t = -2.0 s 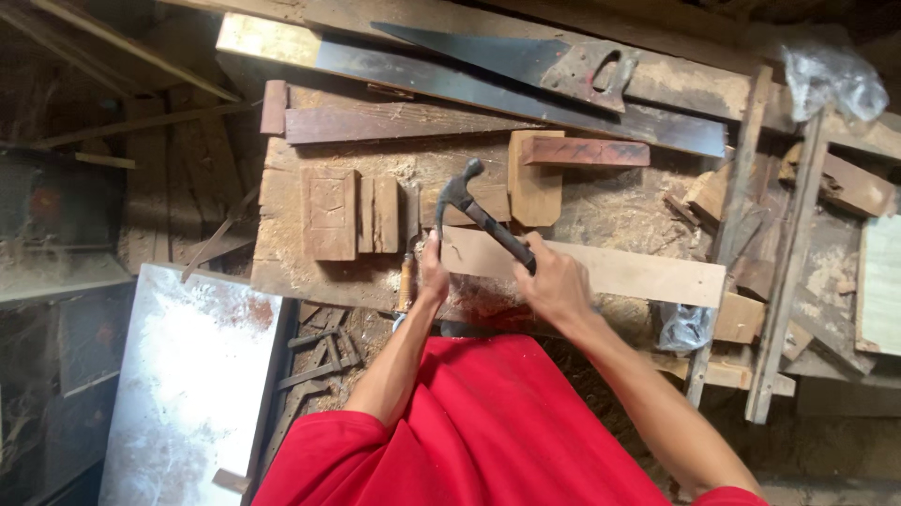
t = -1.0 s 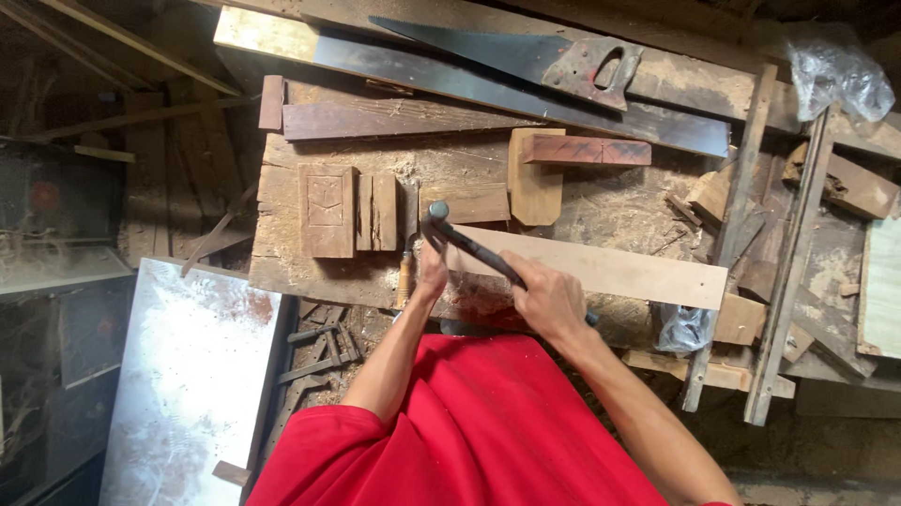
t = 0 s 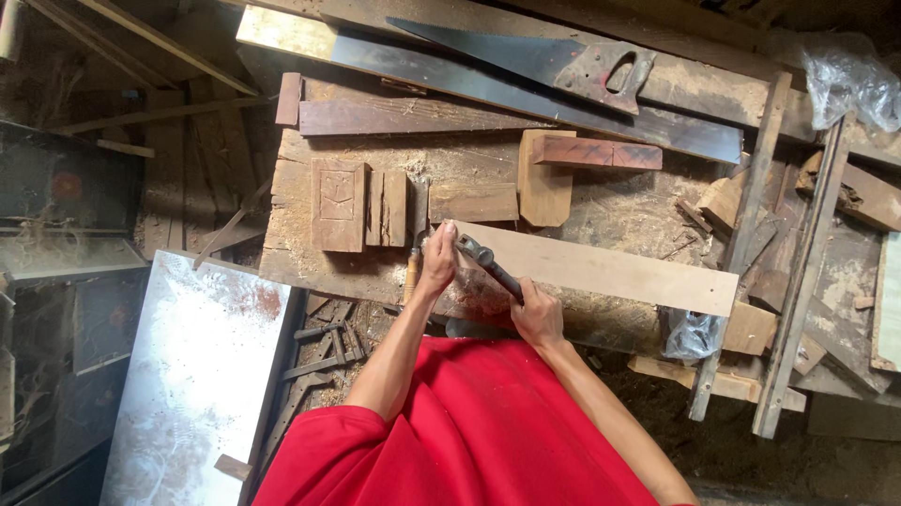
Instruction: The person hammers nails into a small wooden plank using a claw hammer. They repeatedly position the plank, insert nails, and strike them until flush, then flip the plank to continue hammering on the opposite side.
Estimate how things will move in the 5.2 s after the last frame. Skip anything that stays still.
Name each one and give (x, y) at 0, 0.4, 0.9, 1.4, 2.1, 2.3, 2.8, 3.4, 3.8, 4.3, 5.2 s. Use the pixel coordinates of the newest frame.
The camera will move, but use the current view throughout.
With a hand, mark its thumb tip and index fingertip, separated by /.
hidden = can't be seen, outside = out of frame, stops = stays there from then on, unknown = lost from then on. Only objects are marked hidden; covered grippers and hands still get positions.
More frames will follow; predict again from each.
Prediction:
claw hammer with black handle: (500, 275) (497, 279) (495, 267) (498, 275) (504, 274) (505, 276) (503, 275) (521, 259) (502, 276) (507, 272) (497, 254)
left hand: (448, 227)/(454, 244) (449, 229)/(455, 246) (447, 228)/(462, 240) (449, 228)/(459, 246) (450, 227)/(458, 243) (449, 228)/(453, 247) (449, 230)/(456, 245) (449, 229)/(455, 248) (453, 230)/(473, 229) stops
right hand: (516, 291)/(520, 287) (506, 292)/(511, 287) (504, 306)/(508, 304) (504, 325)/(512, 316) (513, 323)/(514, 317) (518, 324)/(520, 316) (515, 320)/(518, 317) (519, 296)/(520, 297) (516, 297)/(521, 321) (521, 291)/(531, 322) (507, 265)/(523, 279)

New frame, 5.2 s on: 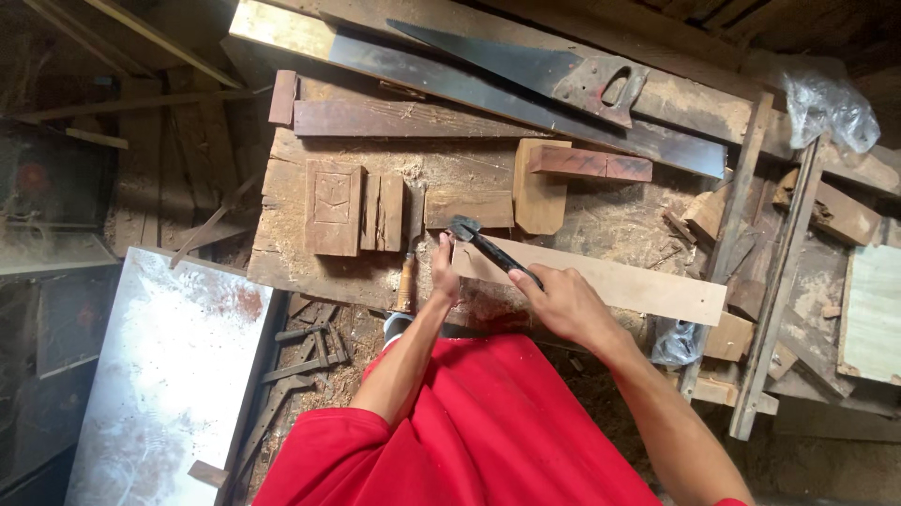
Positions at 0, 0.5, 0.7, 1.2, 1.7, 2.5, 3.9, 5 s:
claw hammer with black handle: (501, 259) (510, 256) (507, 255) (501, 261) (498, 272) (494, 276) (547, 289) (524, 289)
left hand: (442, 238)/(463, 234) (432, 231)/(450, 219) (464, 249)/(432, 209) (488, 257)/(458, 215) (481, 256)/(470, 221) (475, 255)/(464, 219) (489, 266)/(456, 205) (487, 262)/(472, 229)
right hand: (512, 271)/(526, 284) (510, 285)/(525, 269) (504, 286)/(514, 277) (498, 285)/(507, 264) (515, 299)/(514, 288) (498, 298)/(495, 290) (527, 319)/(537, 325) (520, 309)/(519, 307)

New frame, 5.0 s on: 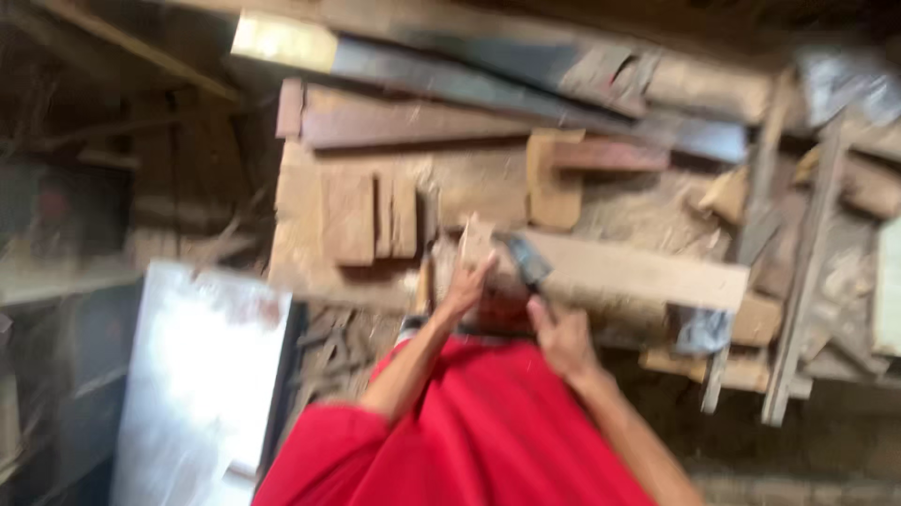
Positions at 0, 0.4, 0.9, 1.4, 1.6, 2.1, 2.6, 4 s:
claw hammer with black handle: (532, 281) (513, 274) (506, 271) (512, 269) (514, 265) (522, 269) (513, 267) (507, 258)
left hand: (493, 254)/(477, 221) (491, 254)/(476, 221) (490, 250)/(468, 215) (488, 245)/(479, 218) (490, 250)/(476, 222) (493, 250)/(494, 258) (488, 248)/(494, 250) (489, 248)/(493, 237)
right hand: (529, 303)/(528, 299) (521, 286)/(521, 276) (512, 283)/(517, 279) (517, 286)/(527, 294) (520, 282)/(527, 286) (525, 289)/(528, 281) (514, 279)/(528, 284) (523, 286)/(521, 253)

